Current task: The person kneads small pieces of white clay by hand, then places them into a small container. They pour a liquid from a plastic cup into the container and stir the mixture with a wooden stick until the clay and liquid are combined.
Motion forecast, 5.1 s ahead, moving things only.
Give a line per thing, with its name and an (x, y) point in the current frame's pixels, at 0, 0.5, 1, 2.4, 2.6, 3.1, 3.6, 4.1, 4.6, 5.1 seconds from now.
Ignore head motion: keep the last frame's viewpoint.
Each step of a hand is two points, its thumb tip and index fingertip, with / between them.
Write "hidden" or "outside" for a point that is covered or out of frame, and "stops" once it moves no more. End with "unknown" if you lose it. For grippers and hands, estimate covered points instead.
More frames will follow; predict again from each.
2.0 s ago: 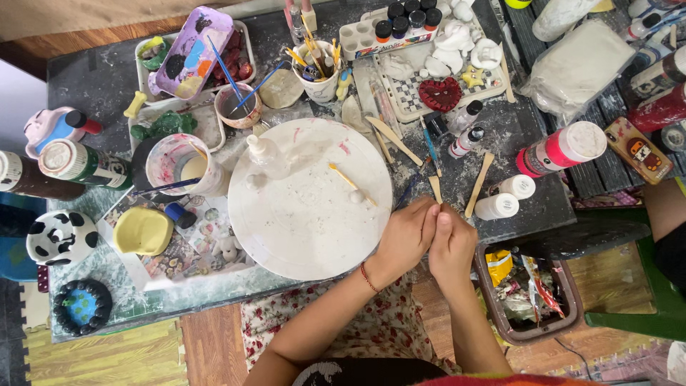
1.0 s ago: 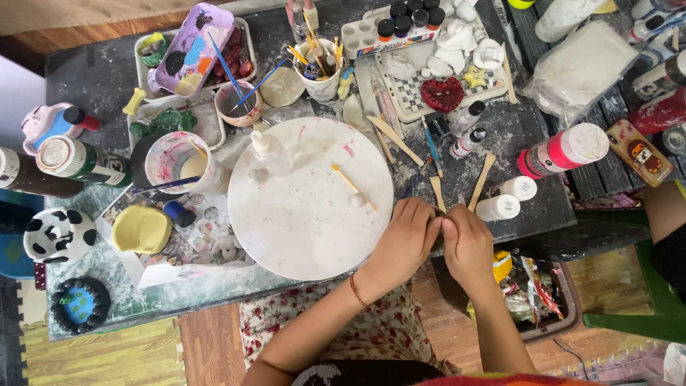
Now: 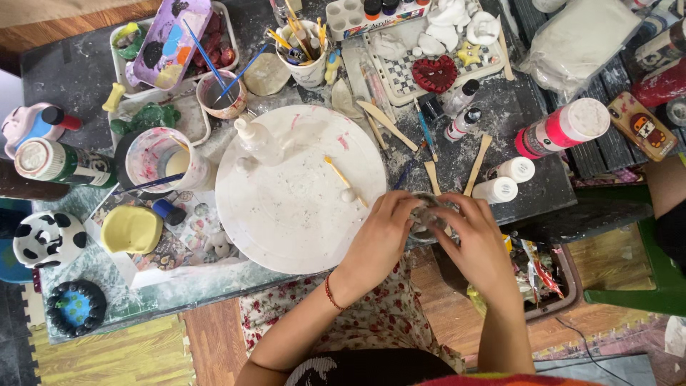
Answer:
lump of white clay: (424, 217) (427, 221) (434, 217) (429, 220) (433, 222) (440, 219) (435, 215) (445, 219) (431, 210) (433, 207)
left hand: (405, 226)/(417, 202) (420, 237)/(423, 207) (427, 234)/(425, 207) (433, 239)/(428, 204) (440, 234)/(433, 208) (437, 202)/(436, 204) (428, 202)/(423, 201) (440, 207)/(427, 208) (427, 200)/(426, 205) (429, 204)/(418, 203)
right hand: (434, 229)/(434, 211) (438, 227)/(438, 213) (433, 223)/(433, 205) (440, 217)/(440, 213) (452, 208)/(447, 219) (460, 204)/(436, 209) (452, 205)/(439, 201) (441, 222)/(443, 212) (439, 208)/(431, 210) (440, 205)/(433, 205)

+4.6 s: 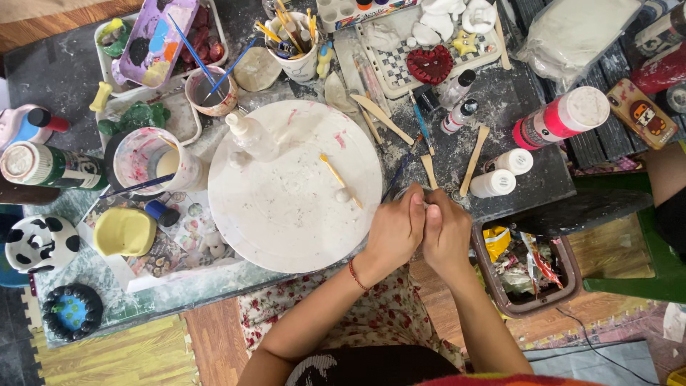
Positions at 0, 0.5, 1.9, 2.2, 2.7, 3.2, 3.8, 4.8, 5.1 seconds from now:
left hand: (421, 196)/(421, 200) (423, 200)/(412, 199) (432, 212)/(421, 203) (425, 202)/(419, 204) (428, 192)/(423, 195) (428, 189)/(421, 190) (422, 191)/(422, 189) (435, 190)/(431, 200) (435, 188)/(427, 199)
right hand: (433, 204)/(426, 206) (434, 201)/(427, 200) (441, 201)/(437, 208) (437, 203)/(429, 214) (444, 196)/(430, 199) (439, 192)/(438, 201) (444, 208)/(440, 192) (441, 197)/(432, 210) (443, 193)/(437, 207)

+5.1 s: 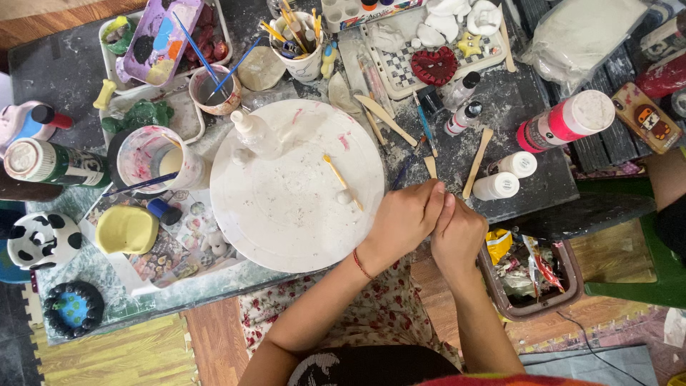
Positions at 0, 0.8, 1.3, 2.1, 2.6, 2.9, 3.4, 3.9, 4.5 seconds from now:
lump of white clay: hidden (457, 203) (445, 209) (432, 191) (438, 211) hidden hidden hidden (437, 201)
left hand: (441, 188)/(433, 199) (440, 205)/(428, 205) (445, 207)/(438, 208) (432, 193)/(420, 195) (439, 198)/(435, 208) (441, 201)/(441, 204) (439, 199)/(437, 214) (436, 193)/(430, 200) (438, 198)/(436, 202)
right hand: (448, 193)/(442, 207) (473, 187)/(464, 203) (458, 202)/(447, 208) (438, 202)/(436, 203) (447, 195)/(443, 200) (456, 191)/(450, 211) (458, 198)/(441, 211) (446, 189)/(448, 199) (433, 213)/(442, 191)

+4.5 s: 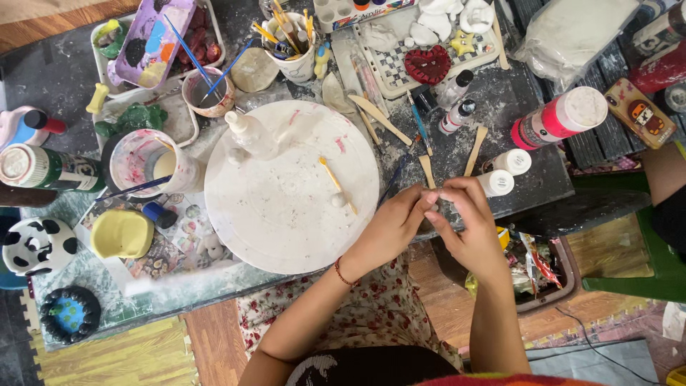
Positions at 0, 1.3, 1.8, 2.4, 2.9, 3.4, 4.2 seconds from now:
small round container of clay pieces: hidden (377, 236) (288, 243) (283, 247) (283, 257) (212, 276) (160, 267)
paint-stained clear plastic cup: (150, 166) (150, 166) (150, 166) (150, 166) (150, 166) (150, 166) (162, 173)
dark blue paintbrush: (137, 190) (137, 190) (137, 190) (137, 190) (137, 190) (141, 205) (178, 130)
left hand: (432, 197)/(430, 201) (341, 224)/(344, 205) (234, 185)/(226, 165) (277, 279)/(261, 244) (296, 287)/(256, 227) (235, 303)/(172, 259) (190, 277)/(112, 263)
right hand: (427, 212)/(436, 191) (373, 266)/(398, 202) (318, 237)/(313, 199) (310, 259)/(301, 236) (240, 241)/(226, 220) (118, 223)/(110, 207) (149, 155)/(149, 144)

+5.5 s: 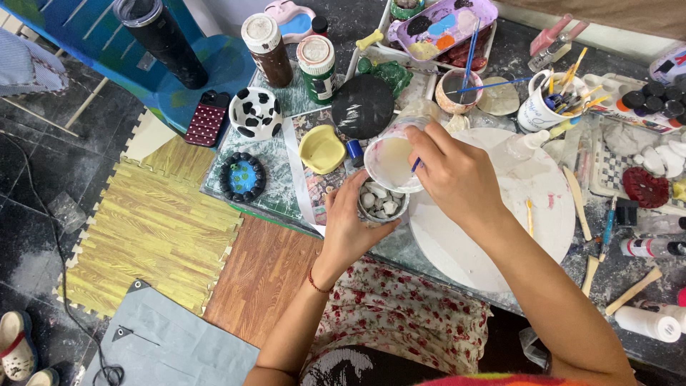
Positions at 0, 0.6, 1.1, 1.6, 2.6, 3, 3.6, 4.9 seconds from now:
small round container of clay pieces: (382, 200) (385, 202) (384, 198) (389, 187) (389, 193) (386, 193) (398, 203) (451, 225)
paint-stained clear plastic cup: (399, 159) (404, 162) (411, 159) (421, 143) (434, 108) stops
dark blue paintbrush: (416, 164) (420, 170) (425, 166) (457, 136) (455, 112) (501, 141) (432, 210) hidden
left hand: (396, 225)/(366, 170) (400, 225)/(370, 169) (400, 225)/(371, 167) (403, 214)/(376, 157) (407, 218)/(372, 166) (405, 220)/(370, 165) (413, 231)/(381, 172) (461, 258)/(444, 192)
right hand: (417, 159)/(410, 133) (424, 163)/(418, 135) (430, 160)/(426, 133) (445, 126)/(444, 115) (451, 101)/(455, 91) (513, 125)/(487, 141) (426, 203)/(428, 208) (445, 122)/(470, 101)

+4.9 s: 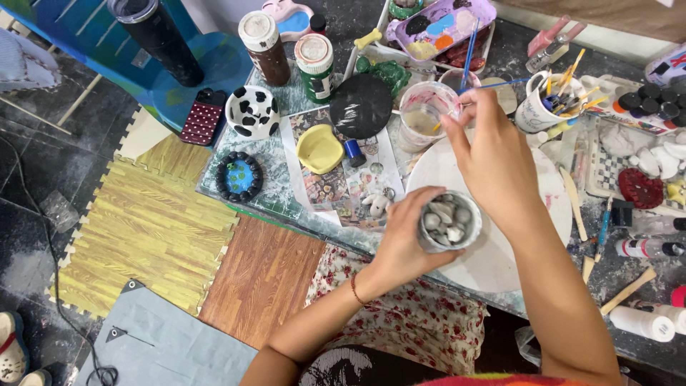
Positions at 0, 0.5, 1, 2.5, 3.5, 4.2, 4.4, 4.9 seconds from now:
small round container of clay pieces: (448, 222) (476, 229) (470, 223) stops
small black paint pot: (622, 212) (622, 212) (622, 212) hidden hidden (665, 103) (656, 54) (632, 78)
left hand: (458, 255)/(441, 189) (486, 271)/(467, 190) (413, 198)/(396, 157) (641, 108)/(639, 96) (622, 81)/(672, 72) (613, 69)/(630, 64) (608, 65)/(626, 56) (596, 57)/(626, 47)
right hand: (443, 119)/(467, 97) (514, 223)/(514, 212) (471, 241)/(507, 201) (620, 102)/(643, 79) (613, 194)/(648, 195) (671, 113)/outside (656, 64)/(678, 40) (636, 85)/(648, 66)

